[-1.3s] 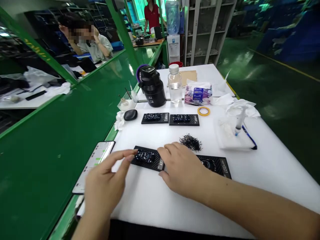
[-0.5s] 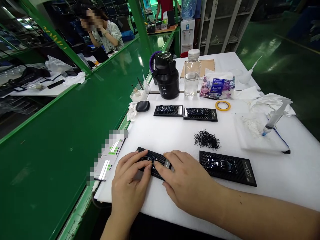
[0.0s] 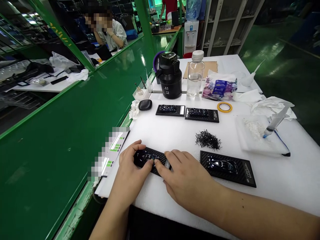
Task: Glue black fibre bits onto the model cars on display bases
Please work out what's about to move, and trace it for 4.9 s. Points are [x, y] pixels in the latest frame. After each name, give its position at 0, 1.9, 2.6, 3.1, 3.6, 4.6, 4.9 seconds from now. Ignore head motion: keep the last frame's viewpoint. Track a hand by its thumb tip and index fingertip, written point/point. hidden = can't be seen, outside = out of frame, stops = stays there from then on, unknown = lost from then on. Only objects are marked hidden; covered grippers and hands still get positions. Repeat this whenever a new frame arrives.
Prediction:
black model car on display base: [151, 161] hidden hidden [1, 187] hidden hidden hidden
black model car on display base: [170, 110] [170, 110] [173, 107] [164, 147] stops
right hand: [167, 178]/[156, 161] [218, 127]/[209, 127] [215, 127]/[209, 126] [215, 120]/[208, 122] [203, 128]/[199, 128] [196, 129]/[195, 134] [196, 130]/[197, 136]

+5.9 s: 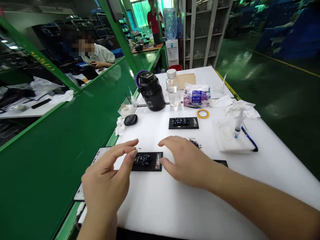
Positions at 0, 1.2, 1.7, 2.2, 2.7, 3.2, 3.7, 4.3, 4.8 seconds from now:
black model car on display base: [145, 161] [142, 168] [143, 168] [141, 168] [141, 169] [108, 190] hidden hidden hidden
black model car on display base: [183, 123] [183, 123] [183, 123] [183, 123] [183, 123] [181, 123] [181, 122] [187, 117] [154, 162]
left hand: [136, 153]/[137, 150] [138, 166]/[134, 157] [140, 164]/[135, 153] [139, 164]/[133, 150] [136, 172]/[139, 151] unknown
right hand: [162, 159]/[157, 147] [154, 182]/[144, 167] [156, 178]/[144, 167] [155, 179]/[144, 170] [159, 179]/[152, 168] [193, 129]/[184, 118] [189, 127]/[186, 114] [189, 121]/[195, 108] [160, 166]/[161, 149]

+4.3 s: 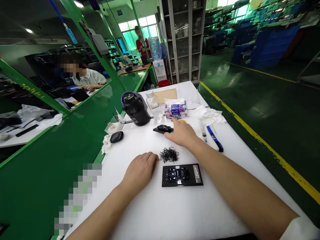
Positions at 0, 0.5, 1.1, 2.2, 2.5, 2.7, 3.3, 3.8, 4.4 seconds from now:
black model car on display base: [166, 130] [133, 175] [133, 188] [133, 188] [133, 188] [135, 187] [134, 186] [131, 184] [132, 184]
small black fibre bit: hidden [101, 188] [127, 182] [127, 187] [128, 188] hidden hidden hidden hidden
left hand: [154, 161]/[157, 164] [99, 188]/[98, 195] [121, 185]/[123, 190] [123, 184]/[127, 192] [122, 189]/[125, 186] [127, 186]/[131, 184] [129, 188]/[134, 185] [131, 183]/[127, 168] [131, 182]/[128, 167]
right hand: [167, 133]/[173, 121] [138, 178]/[141, 162] [132, 181]/[132, 186] [130, 189]/[131, 192] [131, 188]/[133, 192] [142, 194]/[139, 184] [142, 199]/[137, 191] [143, 199]/[136, 186] [143, 201]/[136, 188]

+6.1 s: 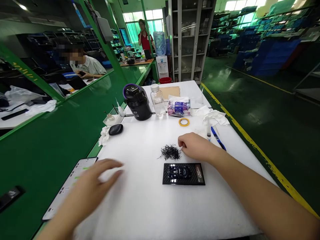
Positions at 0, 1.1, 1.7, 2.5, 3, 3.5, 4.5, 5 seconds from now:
black model car on display base: [183, 173] [183, 173] [183, 173] [183, 173] [183, 173] [183, 173] [146, 179] [145, 179]
small black fibre bit: hidden [161, 158] [164, 160] [166, 158] [164, 154] [158, 150] hidden hidden
right hand: [185, 148]/[181, 149] [166, 159]/[165, 163] [169, 162]/[168, 166] [171, 159]/[171, 163] [168, 155]/[169, 158] [165, 166]/[165, 158] [156, 194]/[151, 180] [157, 192]/[149, 178]

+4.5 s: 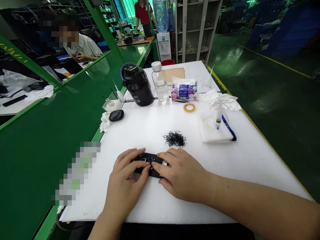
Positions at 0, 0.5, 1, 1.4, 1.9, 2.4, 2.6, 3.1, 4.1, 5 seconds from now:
left hand: [146, 166]/[148, 164] [147, 161]/[145, 152] [148, 161]/[147, 153] [148, 161]/[146, 150] [148, 161]/[141, 150] [145, 160]/[140, 149] [147, 161]/[141, 149] [150, 160]/[141, 146] [146, 163]/[139, 148] [144, 162]/[139, 148]

